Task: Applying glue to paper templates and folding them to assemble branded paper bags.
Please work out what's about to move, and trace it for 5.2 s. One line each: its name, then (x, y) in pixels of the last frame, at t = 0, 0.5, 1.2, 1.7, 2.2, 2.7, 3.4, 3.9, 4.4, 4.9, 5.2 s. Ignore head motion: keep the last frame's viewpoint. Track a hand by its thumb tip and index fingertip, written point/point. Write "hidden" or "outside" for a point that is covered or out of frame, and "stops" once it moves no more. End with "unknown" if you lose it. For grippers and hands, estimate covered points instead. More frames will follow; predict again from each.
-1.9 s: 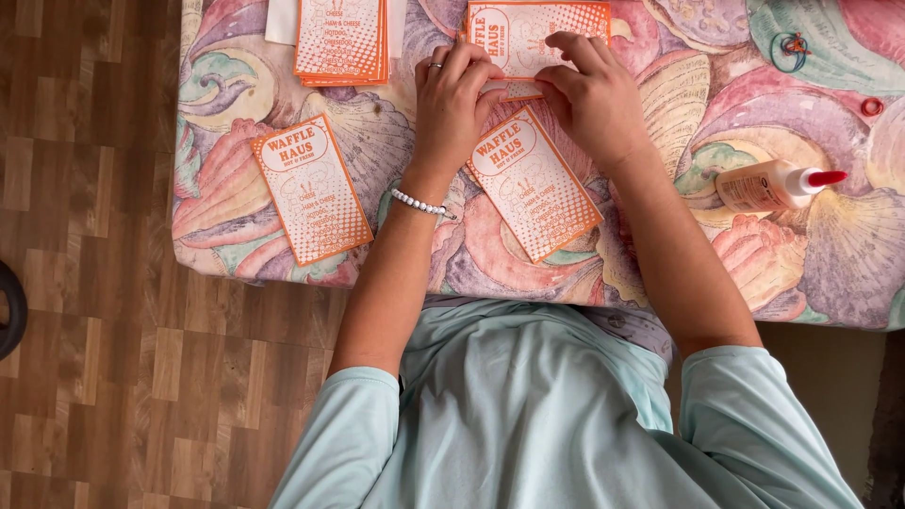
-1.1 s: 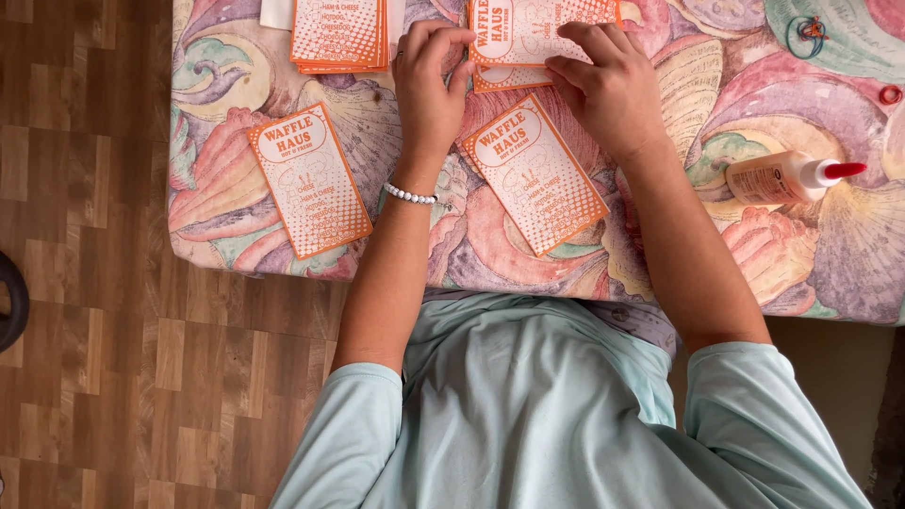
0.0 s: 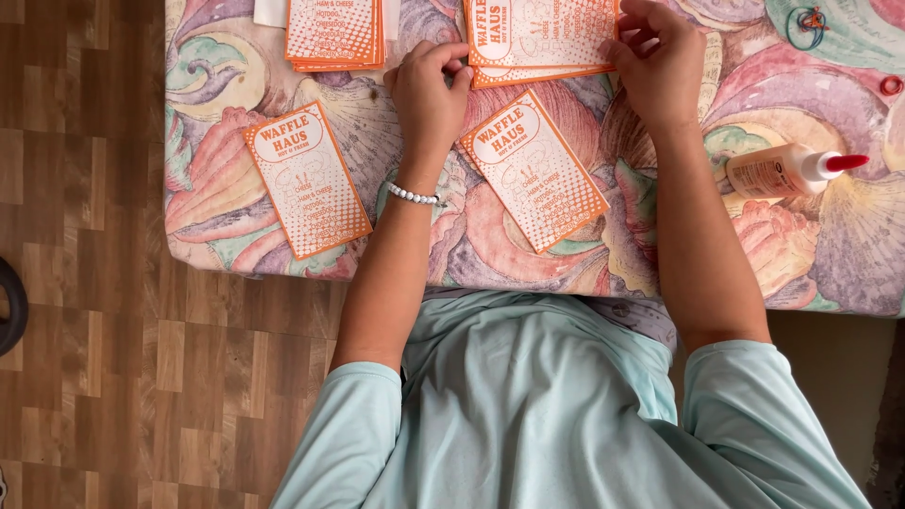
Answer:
orange and white Waffle Haus paper bag: (543, 25) (542, 31) (552, 12) (542, 21) (542, 23) (560, 19) (554, 33) (547, 33) stops
left hand: (466, 73)/(473, 55) (469, 64)/(480, 52) (465, 19)/(465, 8) (462, 2)/outside (462, 9)/outside outside/(461, 29) (522, 87)/(505, 18) unknown
right hand: (608, 45)/(618, 11) (588, 67)/(612, 28) (613, 72)/outside (613, 35)/(624, 0) (604, 66)/outside (632, 19)/outside (636, 46)/(627, 12) (628, 67)/(622, 16) (617, 95)/(635, 28) (618, 221)/(624, 202) (617, 224)/(625, 206)

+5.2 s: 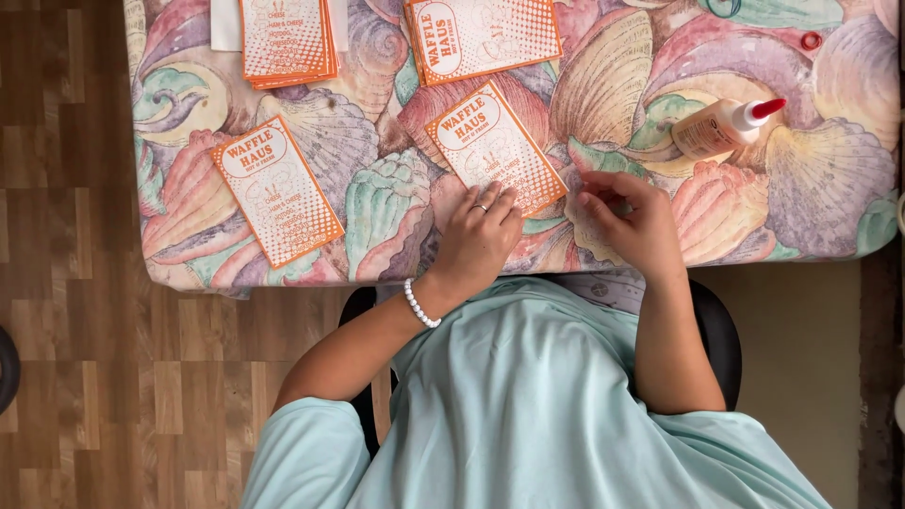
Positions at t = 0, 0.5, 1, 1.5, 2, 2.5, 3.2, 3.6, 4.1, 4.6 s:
orange and white Waffle Haus paper bag template: (496, 154) (496, 156) (495, 159) (565, 168) (540, 155) (532, 186) (535, 179) (567, 162) stops
glue bottle with red nozzle: (717, 129) (717, 129) (717, 129) (717, 129) (717, 129) (717, 129) (720, 130) (678, 126) (573, 182) (604, 178)
left hand: (524, 220)/(518, 210) (529, 212)/(527, 183) (516, 202)/(526, 182) (509, 187)/(486, 181) (480, 155)/(462, 141) (473, 196)/(461, 157) (544, 275)/(543, 227) (577, 276)/(570, 217) (513, 289)/(498, 245) (493, 244)/(508, 224)
right hand: (577, 199)/(582, 182) (564, 191)/(573, 159) (575, 189)/(581, 170) (623, 173)/(646, 116) (604, 166)/(661, 102) (611, 123)/(630, 96) (691, 127)/(715, 148) (658, 149)/(708, 132) (557, 189)/(579, 169) (604, 157)/(615, 164)

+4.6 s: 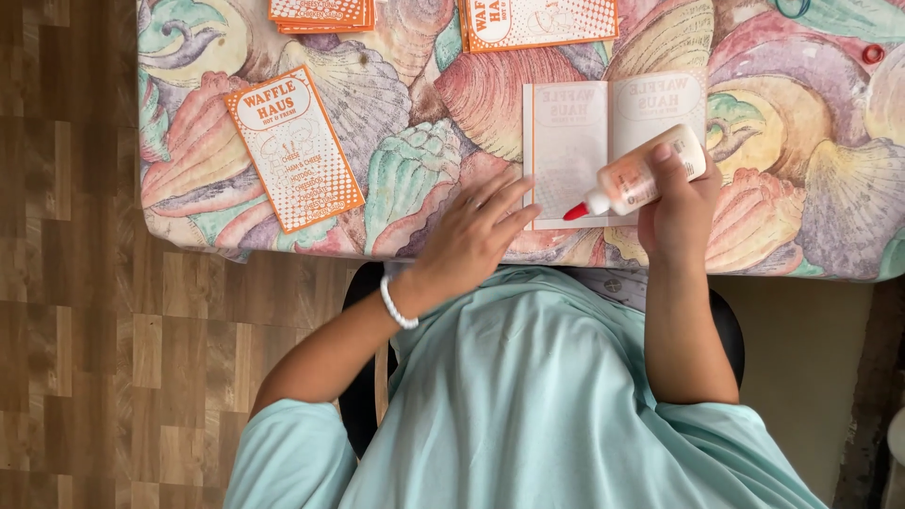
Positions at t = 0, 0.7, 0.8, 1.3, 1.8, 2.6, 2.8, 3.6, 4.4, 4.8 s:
orange and white Waffle Haus paper bag template: (608, 153) (599, 146) (592, 145) (590, 148) (587, 149) (615, 124) (608, 128) stops
glue bottle with red nozzle: (645, 173) (636, 198) (621, 202) (613, 196) (579, 217) (671, 200) (620, 207) (608, 204) (647, 195) (673, 189)
left hand: (522, 230)/(540, 211) (529, 222)/(529, 214) (526, 222)/(526, 215) (510, 235)/(513, 230) (508, 233)/(514, 228) (536, 207)/(539, 206) (531, 217)/(538, 212) stops
right hand: (648, 150)/(657, 159) (636, 184)/(649, 186) (610, 193)/(632, 190) (602, 186)/(622, 186) (560, 210)/(592, 205) (638, 197)/(692, 187) (588, 209)/(640, 191) (579, 196)/(622, 189) (622, 184)/(664, 187) (651, 175)/(690, 189)

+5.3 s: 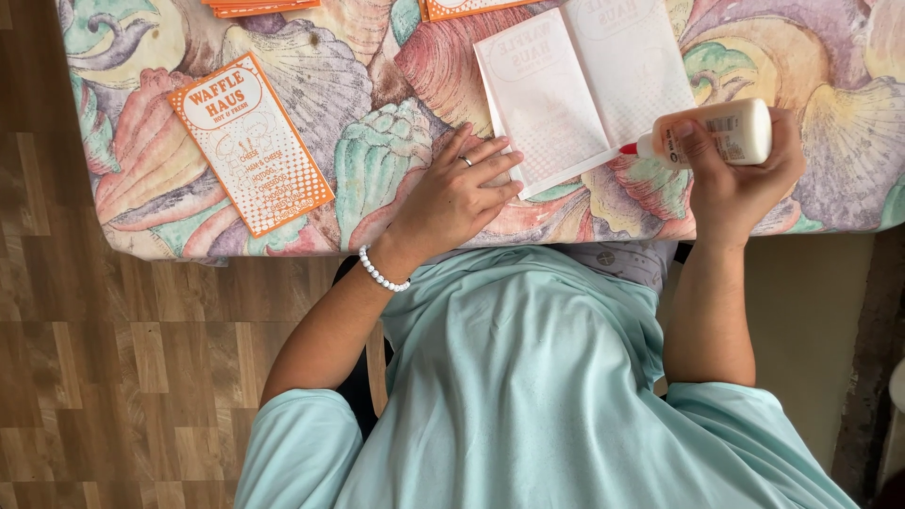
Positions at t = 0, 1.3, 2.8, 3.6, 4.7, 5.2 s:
glue bottle with red nozzle: (708, 136) (796, 103) (844, 129) (830, 135) (600, 155) (596, 161)
left hand: (507, 197)/(520, 191) (508, 199)/(522, 191) (525, 180)/(514, 169) (544, 191)/(522, 153) (535, 187)/(515, 136) (533, 191)/(514, 131)
right hand: (684, 117)/(724, 132) (778, 76)/(818, 113) (863, 107)/(857, 110) (845, 114)/(830, 126) (562, 166)/(606, 131) (561, 169)/(595, 140)

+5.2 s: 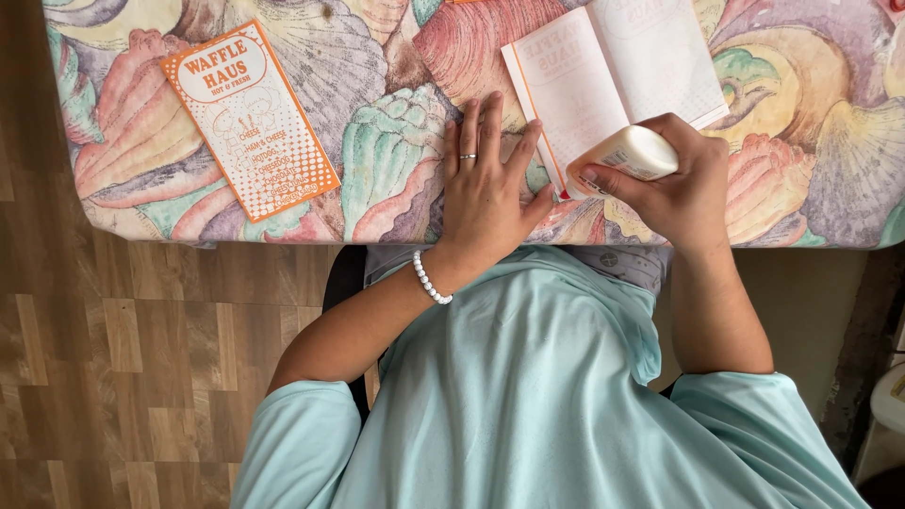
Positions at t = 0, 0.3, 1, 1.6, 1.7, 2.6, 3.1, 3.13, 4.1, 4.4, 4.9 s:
orange and white Waffle Haus paper bag template: (612, 81) (613, 79) (609, 80) (611, 79) (612, 79) (613, 80) (610, 79) (611, 80) (616, 81) (658, 68) (637, 74)
glue bottle with red nozzle: (621, 161) (617, 151) (617, 127) (609, 121) (608, 114) (598, 67) (582, 34) (580, 32) (901, 40) outside (897, 86)
left hand: (551, 188)/(536, 123) (553, 187)/(532, 115) (555, 188)/(525, 110) (557, 191)/(521, 107) (557, 191)/(521, 107) (558, 191)/(517, 111) (559, 191)/(518, 108) (559, 192)/(518, 109) (555, 185)/(518, 114) (546, 91)/(543, 33) (693, 32)/(793, 16)
right hand: (584, 167)/(622, 139) (579, 159)/(618, 127) (579, 134)/(627, 107) (568, 127)/(616, 99) (568, 120)/(616, 95) (556, 72)/(611, 51) (543, 33)/(595, 39) (543, 30)/(595, 32) unknown

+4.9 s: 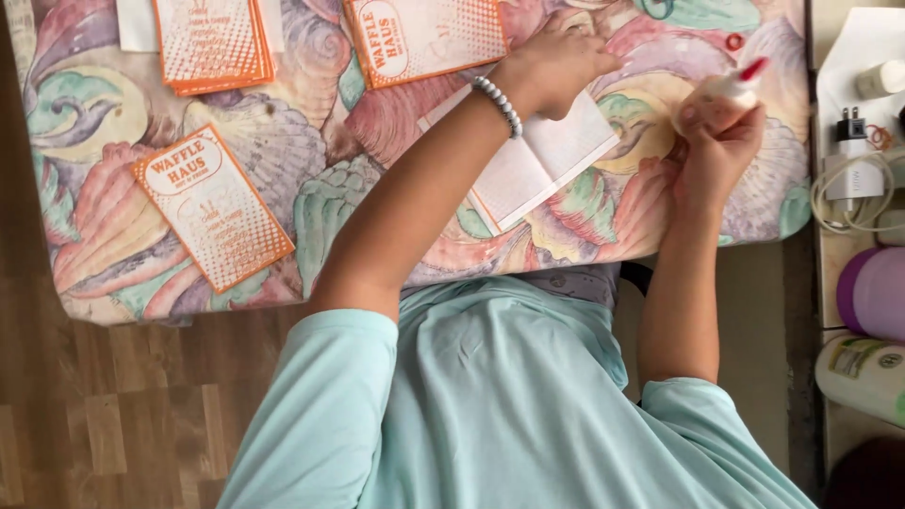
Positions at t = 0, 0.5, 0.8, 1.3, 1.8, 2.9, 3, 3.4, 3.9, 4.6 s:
orange and white Waffle Haus paper bag template: (519, 131) (511, 154) (481, 173) (469, 167) stops
glue bottle with red nozzle: (718, 103) (702, 111) (694, 116) stops
left hand: (552, 93)/(623, 68) (546, 96)/(545, 112) (484, 128)/(496, 145) (456, 219)/(468, 214) (492, 241)/(489, 235) (480, 253)/(489, 236) (480, 253)/(488, 237) (482, 253)/(490, 235) (484, 252)/(493, 233) (492, 258)/(493, 235)
right hand: (687, 111)/(726, 102) (655, 117)/(702, 102) (685, 146)/(777, 118) (513, 210)/(512, 197) (511, 212)/(511, 206) (512, 213)/(511, 206) (512, 213)/(512, 206) (510, 215)/(511, 208) (522, 239)/(526, 212) (540, 213)/(540, 188)

